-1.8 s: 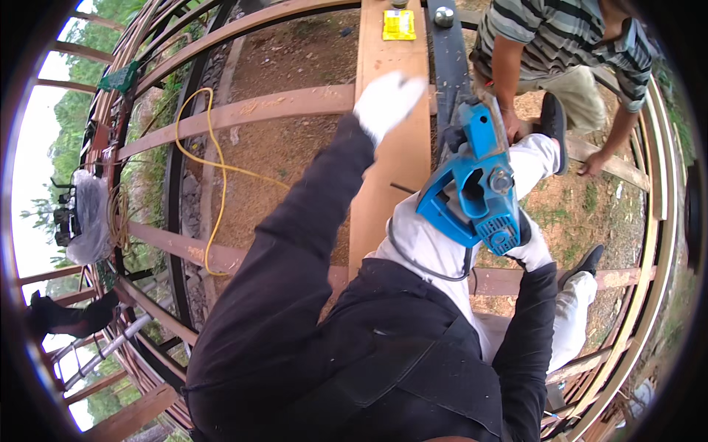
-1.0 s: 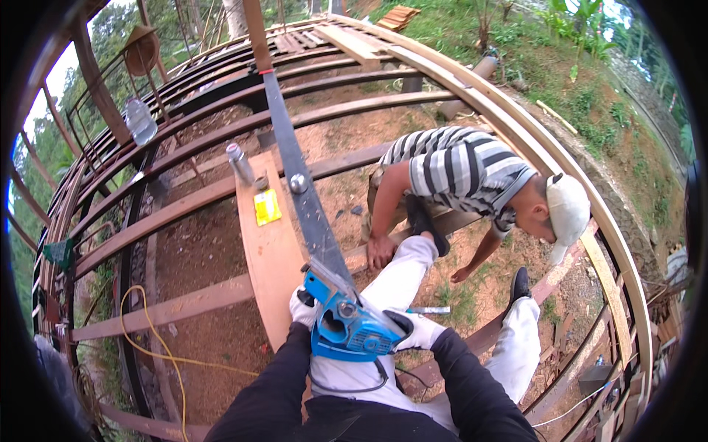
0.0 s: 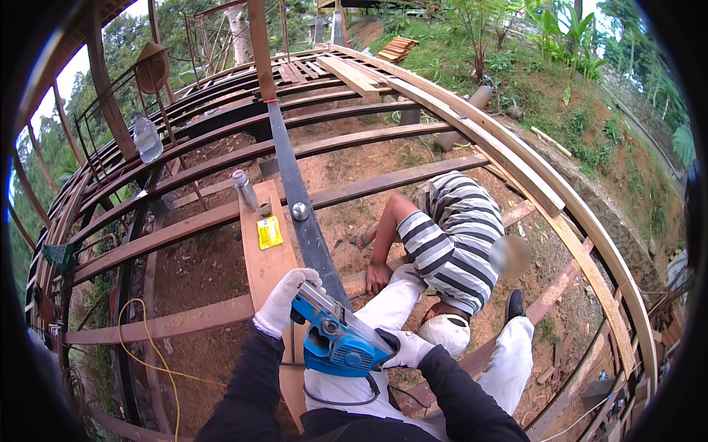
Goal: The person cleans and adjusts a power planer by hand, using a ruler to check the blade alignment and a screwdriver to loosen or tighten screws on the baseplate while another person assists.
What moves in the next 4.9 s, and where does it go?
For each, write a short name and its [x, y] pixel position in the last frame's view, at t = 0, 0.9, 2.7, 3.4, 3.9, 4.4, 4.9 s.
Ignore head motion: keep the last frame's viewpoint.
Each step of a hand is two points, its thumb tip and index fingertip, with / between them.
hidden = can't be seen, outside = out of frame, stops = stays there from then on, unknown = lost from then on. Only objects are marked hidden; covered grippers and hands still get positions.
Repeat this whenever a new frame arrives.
blue electric power planer: [341, 334] [319, 324] [518, 287] [341, 379] [303, 390] [296, 385] [296, 383]
steel try square ruler with teal handle: [447, 324] [447, 324] [447, 324] [447, 324] [447, 324] [362, 256] [349, 280]
left hand: [296, 272]/[315, 276] [252, 288]/[263, 247] [523, 318]/[558, 298] [304, 348]/[303, 310] [261, 348]/[269, 333] [254, 336]/[263, 328] [242, 333]/[254, 326]
right hand: [380, 369]/[378, 330] [357, 353]/[378, 302] [493, 283]/[533, 273] [384, 408]/[383, 359] [395, 397]/[387, 361] [408, 289]/[403, 276] [413, 310]/[390, 287]

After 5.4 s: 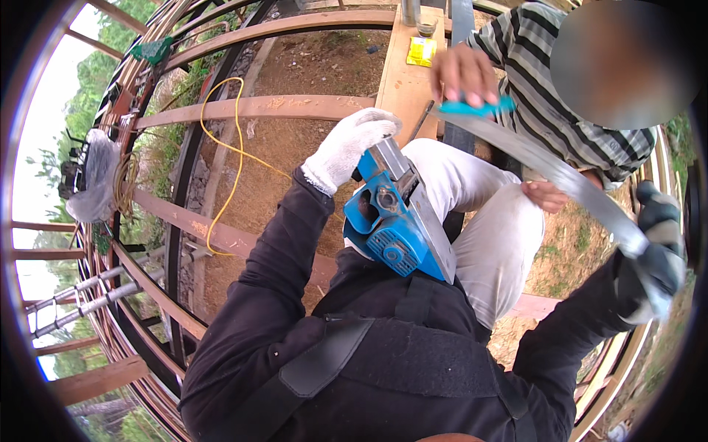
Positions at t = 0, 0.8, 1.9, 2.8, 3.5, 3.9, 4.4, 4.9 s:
blue electric power planer: [396, 212] [398, 211] [398, 212] [384, 202] [392, 199] [389, 202] [389, 206] [396, 204]
steel try square ruler with teal handle: [553, 171] [493, 206] [420, 166] [420, 171] [437, 175] [435, 173] [429, 164] [422, 162]
left hand: [384, 128]/[395, 125] [386, 130]/[399, 130] [390, 127]/[403, 125] [358, 115]/[369, 112] [378, 110]/[389, 107] [378, 108]/[386, 107] [379, 137]/[365, 110] [375, 189]/[381, 153]
right hand: [610, 236]/[621, 214] [473, 278]/[491, 249] [452, 220]/[450, 180] [444, 194]/[433, 155] [448, 196]/[443, 158] [443, 201]/[439, 162] [438, 208]/[437, 168] [438, 207]/[434, 169]

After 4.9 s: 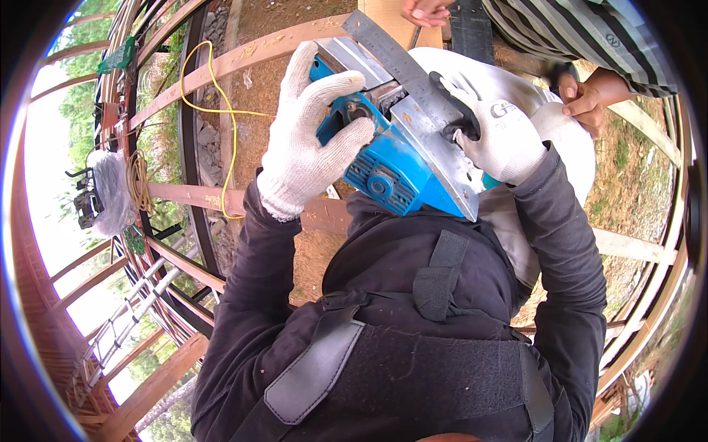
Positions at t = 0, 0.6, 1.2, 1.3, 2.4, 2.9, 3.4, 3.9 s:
blue electric power planer: [393, 144] [394, 149] [389, 151] [388, 152] [431, 165] stops
steel try square ruler with teal handle: [413, 84] [421, 86] [424, 85] [424, 84] [475, 85] [460, 87] [467, 85] [460, 86]
left hand: [362, 127]/[357, 79] [368, 125]/[378, 90] [375, 125]/[380, 88] [376, 122]/[381, 86] [436, 124]/[434, 68] [428, 134]/[432, 75] [432, 130]/[443, 78] [426, 130]/[445, 103]
right hand: [456, 134]/[444, 85] [461, 135]/[455, 91] [457, 132]/[460, 97] [458, 131]/[459, 96] [501, 160]/[494, 102] [493, 173]/[484, 106] [499, 165]/[490, 107] [492, 169]/[483, 103]

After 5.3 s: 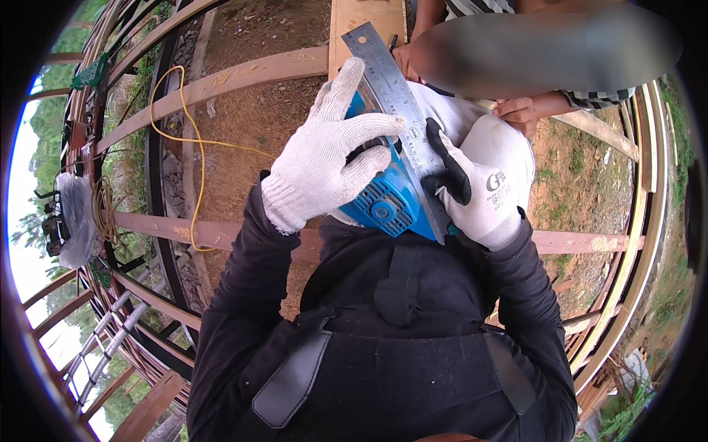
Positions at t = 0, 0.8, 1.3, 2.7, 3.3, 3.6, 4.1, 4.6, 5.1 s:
blue electric power planer: [393, 182] [393, 182] [379, 166] [391, 172] [390, 172] [387, 175] [391, 176] stops
steel try square ruler with teal handle: [402, 116] [402, 115] [475, 160] [603, 194] [452, 162] [438, 158] stops
left hand: [372, 156]/[394, 126] [374, 152]/[395, 124] [353, 159]/[366, 127] [351, 158]/[365, 127] [356, 164]/[375, 131] [350, 160]/[366, 126] [354, 157]/[373, 124] [362, 158]/[377, 121] [361, 156]/[380, 124]
right hand: [441, 185]/[433, 124] [436, 184]/[432, 124] [485, 228]/[485, 168] [622, 170]/[589, 142] [473, 169]/[471, 125] [444, 178]/[446, 141] [442, 177]/[444, 142] [445, 178]/[446, 140] [450, 179]/[452, 154]

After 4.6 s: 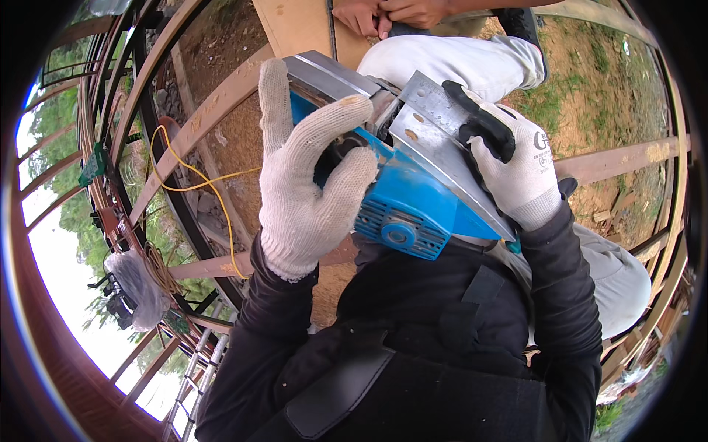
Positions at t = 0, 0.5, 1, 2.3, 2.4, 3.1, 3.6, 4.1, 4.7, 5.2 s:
left hand: [354, 160]/[350, 107] [351, 158]/[355, 111] [361, 160]/[367, 111] stops
right hand: [473, 140]/[456, 91] [480, 140]/[471, 105] [484, 140]/[472, 107] [478, 140]/[468, 107] [478, 140]/[468, 108] [477, 139]/[467, 104] [475, 138]/[466, 104] stops

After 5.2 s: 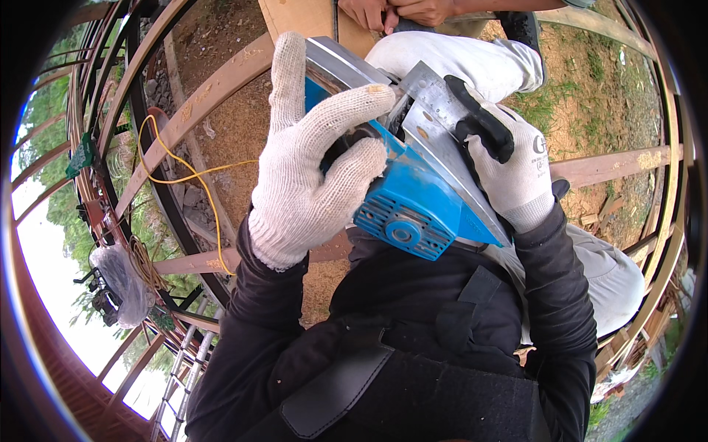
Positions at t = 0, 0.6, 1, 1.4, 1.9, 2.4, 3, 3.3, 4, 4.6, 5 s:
blue electric power planer: [406, 165] [391, 165] [381, 167] [404, 171] [401, 170] [403, 156] [410, 134] [427, 102] [450, 35] [465, 49] [460, 74]
steel try square ruler with teal handle: [447, 109] [430, 100] [426, 92] [439, 88] [445, 89] [515, 166] [477, 120] [555, 164] [629, 199] hidden hidden
left hand: [353, 147]/[378, 100] [332, 134]/[341, 89] [320, 122]/[332, 84] [339, 113]/[348, 76] [341, 128]/[339, 74] [313, 145]/[325, 105] [336, 112]/[368, 94] [392, 69]/[439, 75] [511, 61]/[530, 78] [544, 42]/[554, 61] [530, 49]/[542, 67]
right hand: [470, 137]/[464, 101] [448, 119]/[443, 77] [433, 107]/[445, 73] [448, 99]/[454, 69] [460, 102]/[457, 71] [481, 111]/[470, 91] [481, 120]/[474, 104] [569, 197]/[569, 156] [615, 262]/[613, 209] unknown

